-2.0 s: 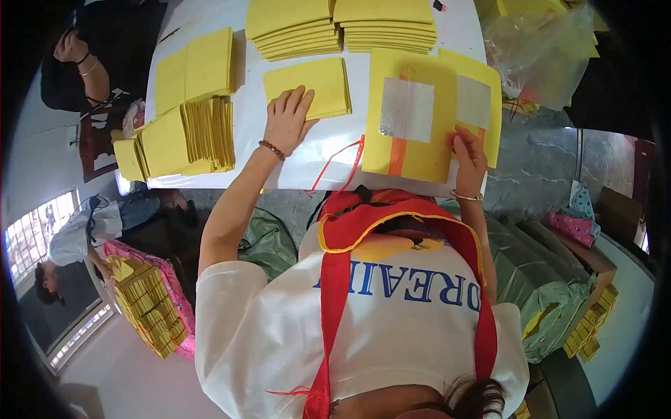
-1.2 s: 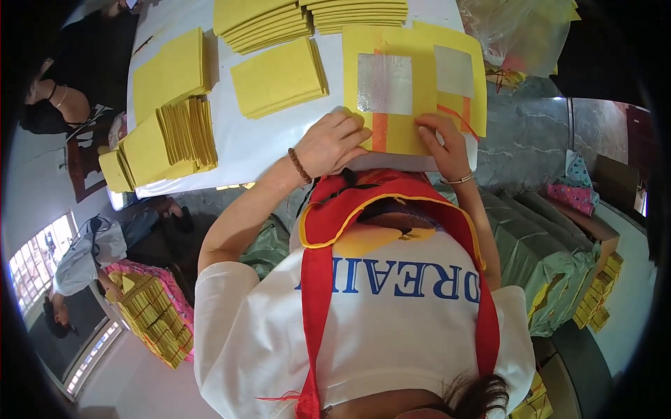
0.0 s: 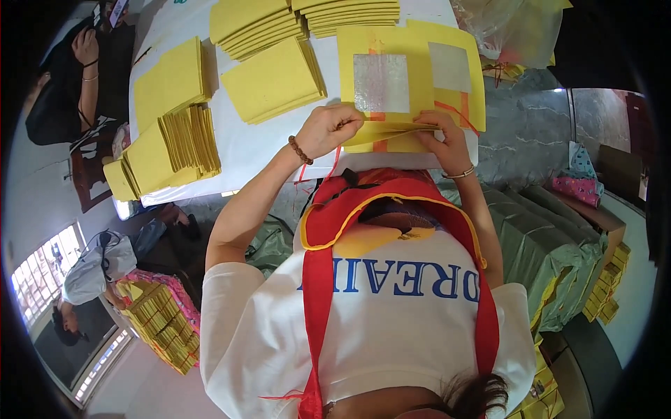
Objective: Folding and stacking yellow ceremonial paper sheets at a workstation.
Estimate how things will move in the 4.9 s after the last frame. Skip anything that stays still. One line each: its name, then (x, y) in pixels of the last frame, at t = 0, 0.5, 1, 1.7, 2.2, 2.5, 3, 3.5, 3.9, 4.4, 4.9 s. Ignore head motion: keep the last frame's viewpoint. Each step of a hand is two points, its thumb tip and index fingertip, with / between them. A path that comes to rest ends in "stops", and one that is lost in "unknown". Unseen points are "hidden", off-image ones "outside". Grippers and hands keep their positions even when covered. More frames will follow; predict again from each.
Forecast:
yellow paper sheets with silver foil: (385, 87) (385, 83) (388, 121) (384, 102) (384, 101) (384, 99) (383, 102) (348, 82) (275, 82) (275, 80) (270, 78)
left hand: (356, 125)/(357, 124) (351, 126)/(364, 102) (345, 151)/(363, 141) (352, 107)/(346, 112) (353, 108)/(344, 108) (401, 124)/(407, 91) (392, 138)/(401, 105) (335, 109)/(351, 75) (274, 102)/(284, 76) (279, 115)/(283, 76) (365, 154)/(376, 122)
right hand: (421, 135)/(419, 120) (425, 122)/(423, 111) (422, 159)/(415, 139) (417, 115)/(420, 97) (417, 112)/(420, 94) (419, 111)/(422, 93) (401, 154)/(407, 120) (457, 118)/(448, 103) (431, 121)/(427, 111) (420, 123)/(419, 109) (413, 125)/(412, 110)

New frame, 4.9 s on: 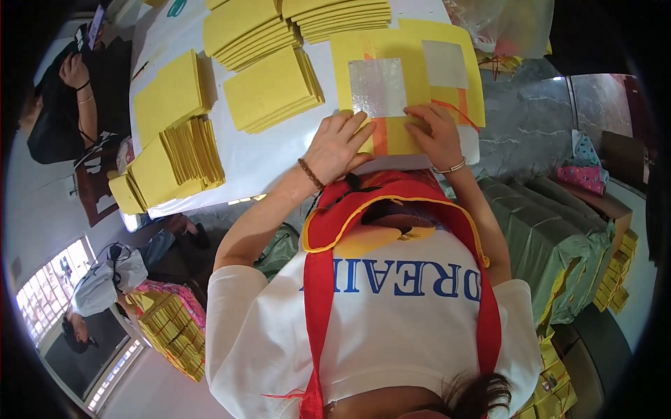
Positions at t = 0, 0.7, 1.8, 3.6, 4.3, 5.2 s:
yellow paper sheets with silver foil: (381, 91) (382, 89) (382, 91) (384, 86) (391, 101) (389, 110)
left hand: (367, 157)/(375, 125) (365, 129)/(366, 123) (360, 125)/(363, 125) (343, 120)/(358, 96) (348, 118)/(347, 116) (348, 123)/(341, 133)
right hand: (413, 126)/(410, 110) (421, 127)/(414, 112) (423, 128)/(418, 107) (422, 120)/(422, 108) (420, 126)/(422, 107) (423, 125)/(424, 114)

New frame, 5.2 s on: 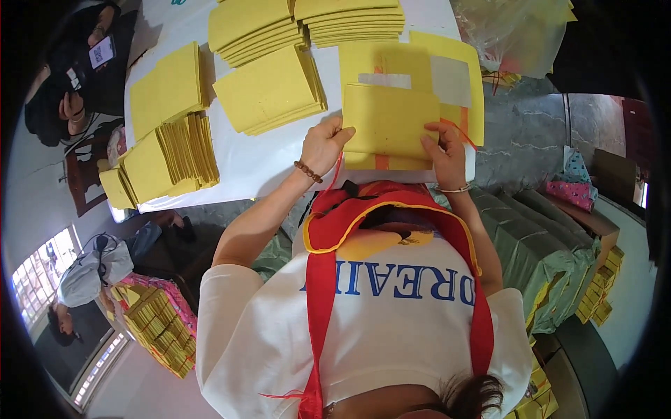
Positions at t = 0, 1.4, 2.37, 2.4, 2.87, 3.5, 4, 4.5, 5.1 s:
yellow paper sheets with silver foil: (390, 122) (389, 120) (390, 118) (383, 118) (273, 87) (275, 88) (275, 83) stops
left hand: (348, 131)/(340, 140) (397, 149)/(403, 125) (373, 143)/(390, 119) (366, 139)/(382, 115) (269, 108)/(277, 85) (293, 121)/(281, 90) (291, 116)/(279, 83) (335, 144)/(341, 116) (362, 160)/(362, 155)
right hand: (423, 139)/(425, 128) (416, 140)/(427, 123) (472, 140)/(460, 118) (475, 140)/(462, 118) (439, 138)/(436, 126) (435, 137)/(433, 126) (430, 142)/(430, 131) (415, 148)/(410, 137) (416, 144)/(413, 139)

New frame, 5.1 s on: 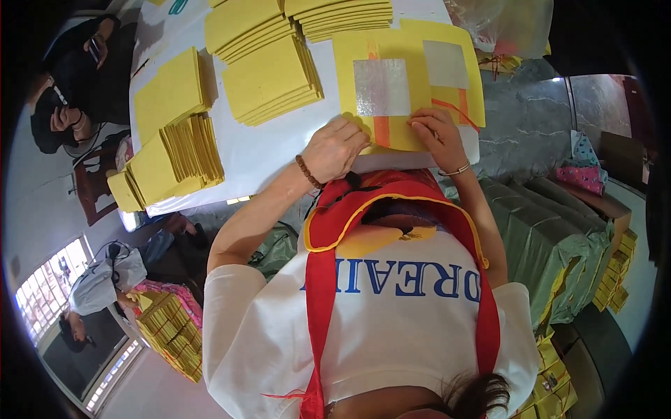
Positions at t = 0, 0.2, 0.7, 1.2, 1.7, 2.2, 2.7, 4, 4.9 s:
yellow paper sheets with silver foil: (384, 90) (385, 89) (384, 88) (385, 87) (385, 77) (385, 87) stops
left hand: (363, 147)/(363, 142) (360, 143)/(359, 140) (358, 136)/(359, 132) (356, 127)/(362, 106) (349, 104)/(358, 90) (368, 127)/(366, 121) (366, 122)/(365, 119) (360, 124)/(364, 127) (333, 112)/(354, 87)
right hand: (417, 127)/(413, 123) (421, 125)/(414, 124) (425, 127)/(414, 120) (419, 128)/(418, 115) (425, 114)/(422, 98) (423, 124)/(417, 112) (416, 125)/(416, 107) (421, 122)/(416, 102) (424, 122)/(420, 111)

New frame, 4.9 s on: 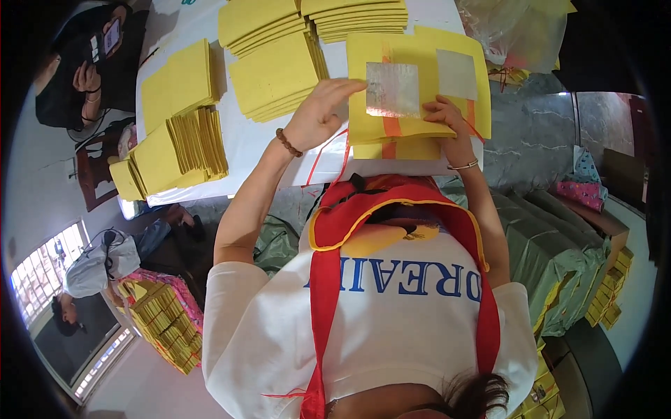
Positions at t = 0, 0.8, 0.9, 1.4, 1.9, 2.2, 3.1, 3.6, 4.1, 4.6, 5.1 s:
yellow paper sheets with silver foil: (395, 90) (392, 110) (393, 107) (390, 101) (390, 101) (389, 100) (391, 99) (282, 66) (281, 79) (277, 75) (277, 73)
left hand: (341, 114)/(365, 91) (363, 134)/(366, 124) (361, 130)/(363, 123) (361, 113)/(362, 105) (352, 113)/(344, 92) (397, 121)/(401, 91) (387, 130)/(399, 103) (276, 89)/(283, 62) (278, 102)/(281, 76) (276, 108)/(275, 70) (365, 157)/(373, 137)
right hand: (430, 129)/(427, 119) (424, 146)/(425, 131) (423, 132)/(427, 112) (417, 110)/(422, 91) (415, 107)/(421, 90) (413, 105)/(420, 87) (410, 124)/(412, 97) (466, 106)/(454, 88) (431, 117)/(428, 104) (421, 122)/(419, 111) (415, 128)/(414, 118)

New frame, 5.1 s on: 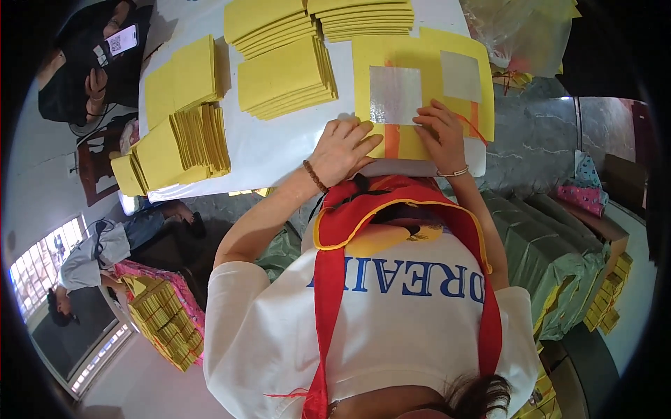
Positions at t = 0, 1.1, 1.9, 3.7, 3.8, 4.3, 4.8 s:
left hand: (368, 157)/(377, 137) (365, 131)/(364, 132) (366, 133)/(365, 132) (365, 112)/(362, 115) (364, 112)/(361, 113) (400, 134)/(408, 114) (404, 133)/(410, 110)
right hand: (419, 130)/(418, 120) (428, 136)/(421, 118) (424, 139)/(420, 115) (427, 120)/(432, 99) stops

